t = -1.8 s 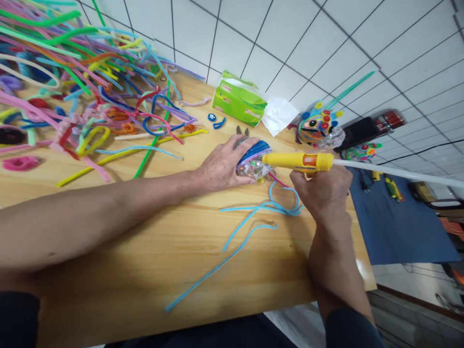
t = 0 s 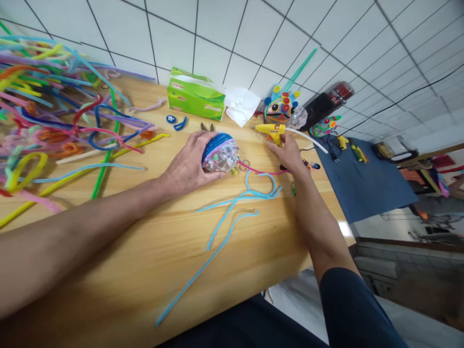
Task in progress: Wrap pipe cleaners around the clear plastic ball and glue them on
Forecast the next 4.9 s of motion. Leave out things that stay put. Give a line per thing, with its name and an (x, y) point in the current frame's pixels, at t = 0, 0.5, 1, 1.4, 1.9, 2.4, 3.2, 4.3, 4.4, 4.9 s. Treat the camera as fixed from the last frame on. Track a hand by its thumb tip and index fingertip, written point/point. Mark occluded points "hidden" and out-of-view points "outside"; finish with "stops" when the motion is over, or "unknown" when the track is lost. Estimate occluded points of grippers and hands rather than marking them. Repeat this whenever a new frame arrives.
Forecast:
hot pink pipe cleaner: (262, 173) (283, 174) (257, 141) (226, 146) (227, 145) (227, 146) (229, 147) stops
left hand: (222, 175)/(218, 133) (225, 175)/(219, 133) (224, 174)/(222, 134) (225, 175)/(224, 136) (226, 176)/(225, 135) (214, 157)/(224, 137) stops
right hand: (270, 145)/(275, 138) (241, 166)/(238, 162) (257, 142)/(255, 144) (216, 147)/(227, 150) (225, 149)/(226, 151) (226, 147)/(226, 150) (226, 150)/(230, 152) stops

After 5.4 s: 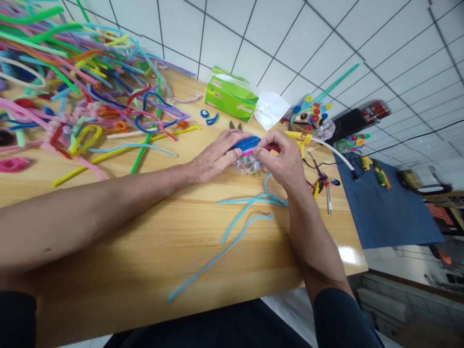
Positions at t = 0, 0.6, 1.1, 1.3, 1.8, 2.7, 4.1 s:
hot pink pipe cleaner: (267, 148) (258, 151) (256, 151) (257, 151) (256, 151) (253, 152) (264, 150)
left hand: (245, 155)/(255, 140) (247, 156)/(255, 141) (247, 157)/(254, 140) (247, 159)/(255, 141) (247, 158)/(256, 142) (244, 158)/(253, 138) (245, 164)/(248, 123)
right hand: (256, 150)/(260, 151) (259, 150)/(264, 150) (260, 151)/(264, 152) (259, 149)/(264, 151) (259, 149)/(263, 150) (255, 149)/(259, 141) (252, 153)/(256, 140)

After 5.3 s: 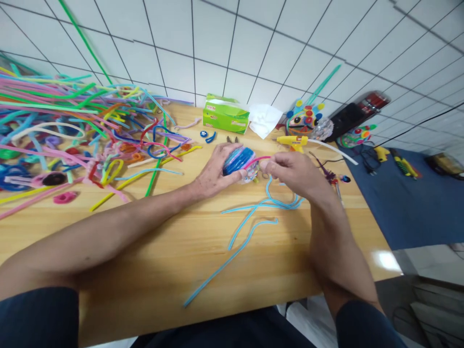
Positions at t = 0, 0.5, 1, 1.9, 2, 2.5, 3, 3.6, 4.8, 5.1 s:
hot pink pipe cleaner: (261, 159) (284, 139) (285, 147) (290, 146) (290, 145) (295, 144) (297, 142) (295, 142) (291, 145) (292, 145)
left hand: (244, 173)/(243, 147) (244, 175)/(245, 150) (245, 176)/(245, 151) (241, 184)/(248, 152) (242, 183)/(248, 152) (244, 183)/(247, 152) (243, 181)/(247, 153) (243, 181)/(247, 153) (239, 189)/(249, 156) (237, 188)/(249, 156)
right hand: (261, 162)/(273, 174) (255, 155)/(253, 154) (253, 159)/(253, 161) (250, 158)/(255, 161) stops

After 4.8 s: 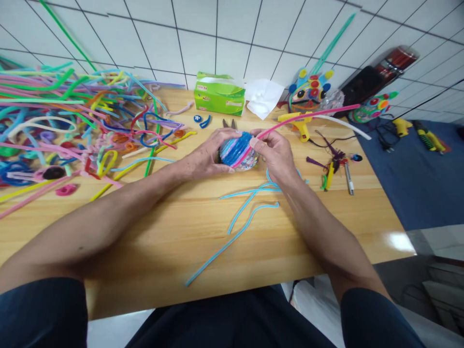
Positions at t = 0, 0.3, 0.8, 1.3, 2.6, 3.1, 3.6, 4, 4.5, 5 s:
hot pink pipe cleaner: (290, 121) (291, 121) (284, 121) (293, 116) (279, 126) (276, 129) (273, 131) (272, 131) (273, 131) (266, 135)
left hand: (236, 174)/(245, 138) (234, 174)/(245, 138) (235, 175)/(243, 136) (244, 174)/(244, 131) (245, 171)/(245, 138) (245, 174)/(247, 140) (246, 164)/(242, 140) (245, 168)/(246, 139) (247, 168)/(244, 141) (244, 172)/(245, 139)
right hand: (247, 138)/(253, 141) (246, 139)/(254, 143) (247, 138)/(252, 140) (240, 149)/(247, 142) (245, 144)/(251, 144) (244, 145)/(253, 144) (242, 148)/(249, 147) (244, 146)/(248, 146) (239, 151)/(247, 149) (244, 147)/(251, 146)

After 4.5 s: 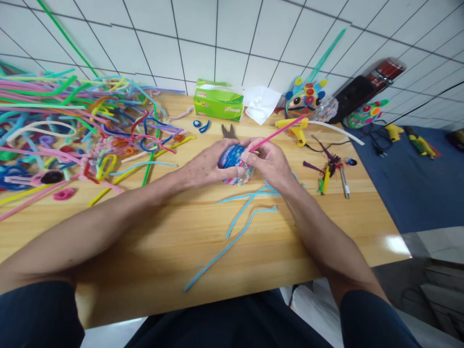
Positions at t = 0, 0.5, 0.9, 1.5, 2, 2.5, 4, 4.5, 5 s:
hot pink pipe cleaner: (270, 137) (263, 141) (263, 141) (258, 144) (254, 146) (253, 150) (247, 150) (244, 151) (243, 151)
right hand: (238, 156)/(245, 153) (242, 152)/(249, 151) (237, 156)/(245, 155) (241, 152)/(249, 150) (240, 153)/(247, 150) (239, 155)/(248, 152) (237, 157)/(246, 144) (236, 161)/(244, 141) (236, 161)/(241, 137)

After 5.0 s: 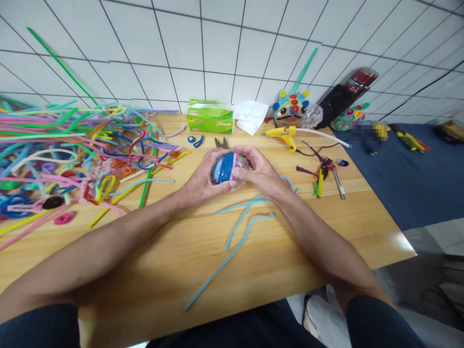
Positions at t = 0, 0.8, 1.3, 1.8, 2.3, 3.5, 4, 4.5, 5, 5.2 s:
yellow hot glue gun: (283, 133) (283, 133) (283, 133) (283, 133) (283, 133) (283, 133) (283, 133) (283, 134) (291, 124) (293, 151)
right hand: (228, 173)/(233, 149) (228, 174)/(232, 151) (227, 175)/(231, 153) (228, 173)/(231, 151) (229, 173)/(232, 152) (233, 174)/(232, 156) (234, 168)/(233, 155) (286, 140)/(293, 136) (283, 139)/(285, 137) (272, 162)/(284, 165)

